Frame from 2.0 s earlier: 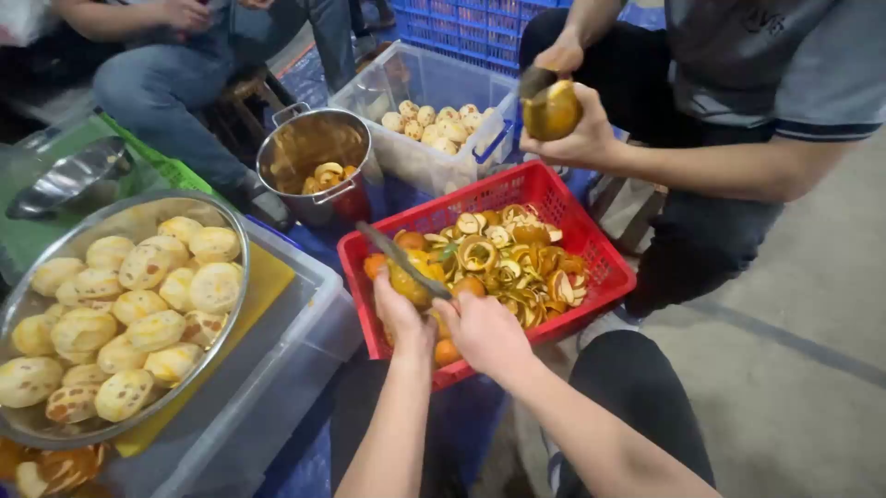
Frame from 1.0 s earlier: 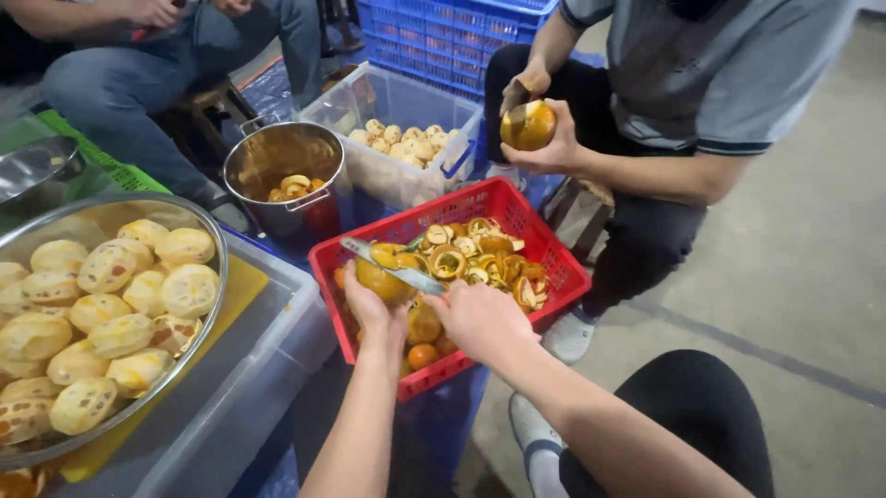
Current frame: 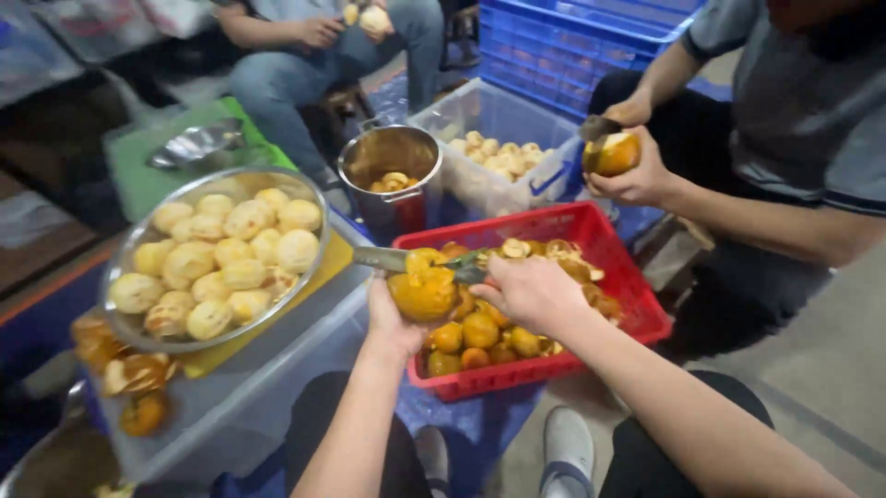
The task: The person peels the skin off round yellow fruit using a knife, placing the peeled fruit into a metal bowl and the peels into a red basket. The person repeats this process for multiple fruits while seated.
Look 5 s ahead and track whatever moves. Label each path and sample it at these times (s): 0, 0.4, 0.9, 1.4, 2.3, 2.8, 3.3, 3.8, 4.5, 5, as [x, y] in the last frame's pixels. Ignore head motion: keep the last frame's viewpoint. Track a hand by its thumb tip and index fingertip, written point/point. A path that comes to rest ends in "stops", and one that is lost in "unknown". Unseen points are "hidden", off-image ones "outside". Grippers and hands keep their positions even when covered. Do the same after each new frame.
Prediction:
round yellow-orange fruit: [421, 292] [388, 279] [388, 238] [456, 223] [419, 242] [436, 251] [434, 261] [452, 267] [441, 253] [460, 274]
steel kitchen knife: [415, 263] [416, 244] [499, 216] [476, 184] [434, 235] [445, 246] [443, 254] [450, 251] [462, 250] [460, 260]
left hand: [387, 259]/[423, 263] [353, 239]/[389, 252] [354, 196]/[383, 216] [423, 197]/[433, 198] [381, 229]/[406, 223] [398, 231]/[423, 227] [400, 236]/[423, 232] [420, 233]/[459, 234] [479, 282]/[427, 230] [483, 317]/[454, 253]
right hand: [474, 289]/[501, 283] [462, 276]/[484, 271] [521, 234]/[539, 260] [517, 244]/[502, 208] [472, 284]/[466, 233] [484, 284]/[478, 236] [488, 288]/[482, 236] [496, 286]/[480, 238] [506, 285]/[496, 234] [506, 288]/[486, 244]

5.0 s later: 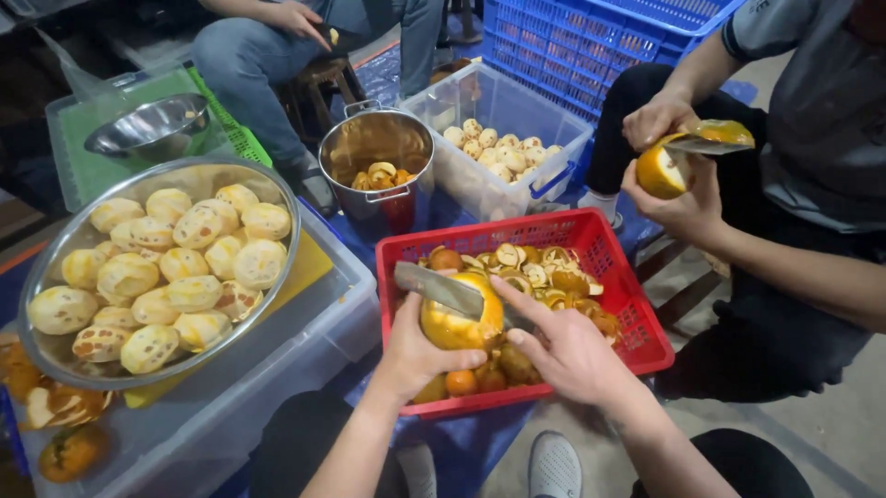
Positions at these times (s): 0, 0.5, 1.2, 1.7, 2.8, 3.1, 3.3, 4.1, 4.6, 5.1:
round yellow-orange fruit: [460, 313] [436, 303] [462, 309] [437, 301] [448, 304] [454, 310] [451, 312] [432, 299] [455, 319] [464, 306]
steel kitchen knife: [461, 297] [480, 301] [465, 286] [477, 300] [456, 292] [459, 292] [462, 295] [464, 299] [465, 298] [469, 283]
left hand: [484, 369]/[453, 284] [463, 357]/[434, 264] [479, 365]/[438, 274] [471, 350]/[429, 260] [484, 345]/[426, 262] [484, 367]/[440, 263] [479, 380]/[449, 274] [469, 335]/[420, 259] [478, 385]/[447, 270] [487, 360]/[431, 265]
right hand: [513, 335]/[492, 279] [534, 335]/[508, 283] [520, 332]/[495, 287] [526, 338]/[505, 287] [502, 338]/[482, 282] [513, 336]/[493, 282] [520, 333]/[492, 279] [515, 340]/[503, 284] [528, 334]/[497, 286] [514, 335]/[488, 286]

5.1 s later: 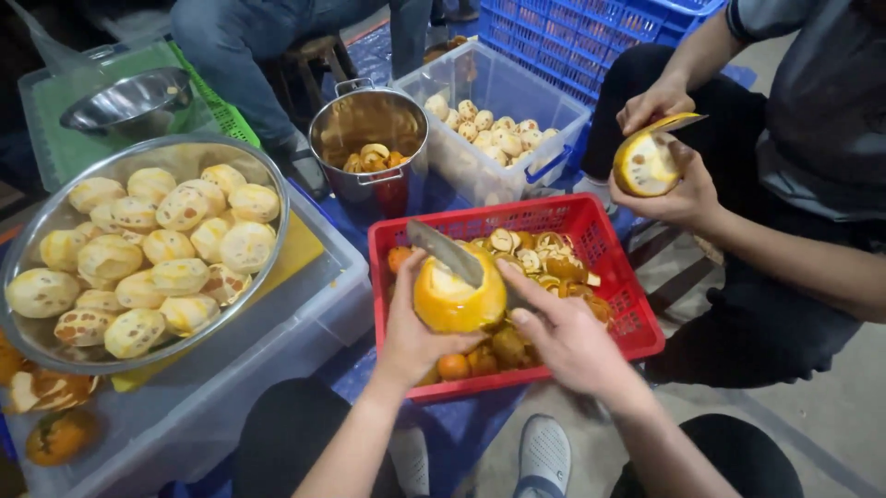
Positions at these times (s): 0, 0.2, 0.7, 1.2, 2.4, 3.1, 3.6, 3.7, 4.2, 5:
round yellow-orange fruit: [458, 290] [444, 293] [423, 286] [453, 309] [432, 293] [445, 303] [430, 298] [441, 307] [459, 308] [431, 302]
steel kitchen knife: [464, 267] [448, 275] [470, 285] [466, 285] [445, 276] [450, 278] [468, 284] [463, 281] [467, 271] [455, 282]
left hand: [481, 345]/[425, 249] [475, 336]/[422, 252] [456, 338]/[411, 240] [464, 371]/[448, 256] [466, 314]/[409, 253] [480, 328]/[429, 255] [460, 330]/[403, 245] [478, 344]/[428, 253] [472, 346]/[442, 256] [471, 360]/[424, 255]
right hand: [509, 320]/[483, 271] [504, 326]/[484, 274] [523, 324]/[500, 276] [526, 321]/[493, 276] [494, 324]/[474, 275] [500, 324]/[483, 268] [521, 323]/[499, 270] [518, 323]/[495, 269] [523, 320]/[498, 274] [516, 325]/[490, 274]

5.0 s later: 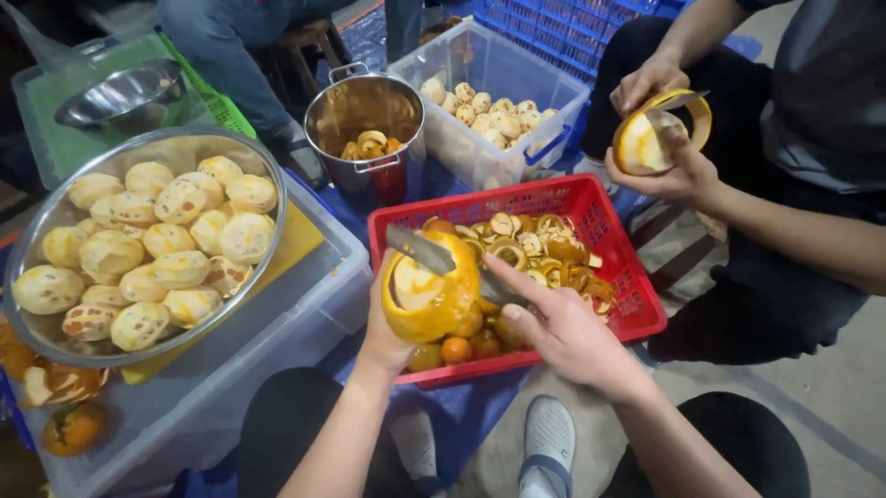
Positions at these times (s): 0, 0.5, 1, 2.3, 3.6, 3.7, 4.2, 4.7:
round yellow-orange fruit: [429, 288] [432, 296] [425, 272] [431, 295] [430, 284] [426, 273] [438, 269] [423, 268]
steel kitchen knife: [451, 267] [454, 269] [441, 252] [458, 261] [452, 252] [454, 248] [455, 243] [449, 257]
left hand: [470, 344]/[420, 242] [411, 254]/[447, 242] [439, 253]/[461, 236] [426, 295]/[423, 269] [483, 301]/[446, 251] [490, 304]/[451, 251] [495, 304]/[445, 247] [468, 287]/[416, 236]
right hand: [513, 308]/[487, 258] [510, 305]/[478, 251] [489, 309]/[467, 260] [517, 302]/[485, 257] [495, 303]/[484, 250] [498, 299]/[489, 247] [487, 304]/[478, 252] [484, 314]/[494, 257]

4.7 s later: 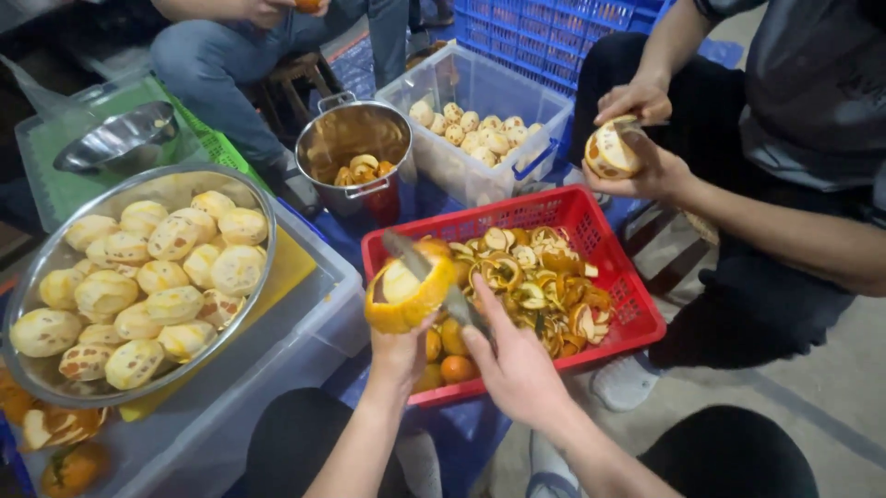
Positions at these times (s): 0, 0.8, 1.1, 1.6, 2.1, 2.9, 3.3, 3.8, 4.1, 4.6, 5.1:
steel kitchen knife: [432, 277] [440, 270] [447, 256] [432, 264] [438, 265] [445, 259] [426, 271] [435, 272] [444, 265] [436, 263] [435, 267]
left hand: [454, 305]/[400, 256] [426, 313]/[406, 256] [450, 326]/[424, 264] [443, 322]/[423, 262] [438, 329]/[424, 271] [445, 332]/[420, 258] [429, 294]/[405, 255] [436, 305]/[398, 242] [446, 317]/[400, 235] [467, 312]/[415, 252] [452, 316]/[397, 242]
right hand: [469, 332]/[477, 273] [479, 322]/[474, 271] [495, 311]/[471, 266] [472, 325]/[465, 263] [483, 322]/[472, 263] [487, 320]/[472, 269] [471, 332]/[467, 268] [482, 329]/[466, 274] [484, 319]/[474, 269] [474, 322]/[461, 267] [476, 331]/[464, 276]

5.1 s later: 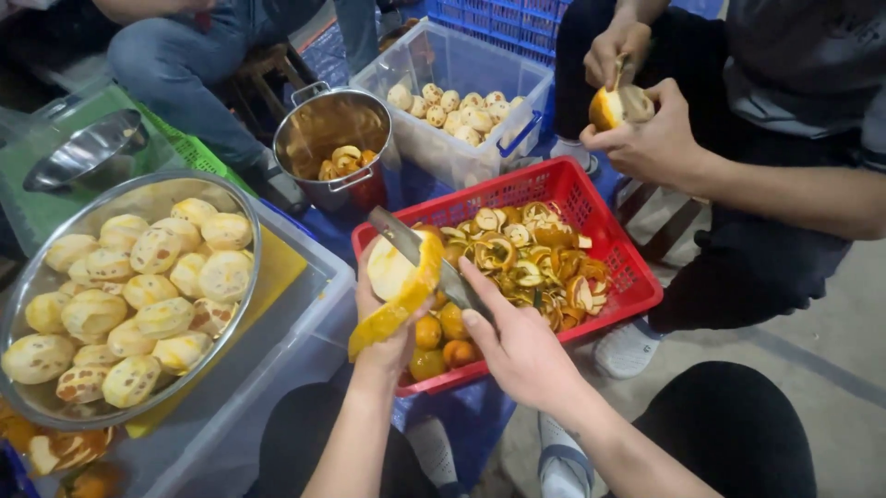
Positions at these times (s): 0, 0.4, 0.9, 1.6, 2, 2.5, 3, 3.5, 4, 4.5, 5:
round yellow-orange fruit: [401, 271] [404, 273] [425, 274] [416, 278] [419, 275] [422, 282] [424, 281] [438, 285] [422, 274] [422, 273] [441, 283]
steel kitchen knife: [426, 257] [436, 257] [441, 234] [420, 270] [429, 261] [439, 263] [447, 252] [445, 253] [441, 270] [434, 270] [445, 255]
left hand: [448, 305]/[386, 235] [441, 316]/[386, 230] [455, 317]/[404, 234] [454, 308]/[408, 244] [456, 299]/[409, 239] [461, 311]/[414, 240] [451, 332]/[410, 231] [483, 309]/[450, 247] [459, 295]/[417, 237] [450, 303]/[406, 232] [474, 309]/[433, 244]
right hand: [473, 317]/[457, 264] [482, 309]/[463, 255] [494, 289]/[466, 253] [470, 326]/[454, 269] [481, 319]/[464, 261] [491, 317]/[466, 263] [510, 302]/[482, 261] [492, 301]/[467, 258] [488, 318]/[478, 261] [484, 321]/[469, 265] [493, 307]/[477, 251]

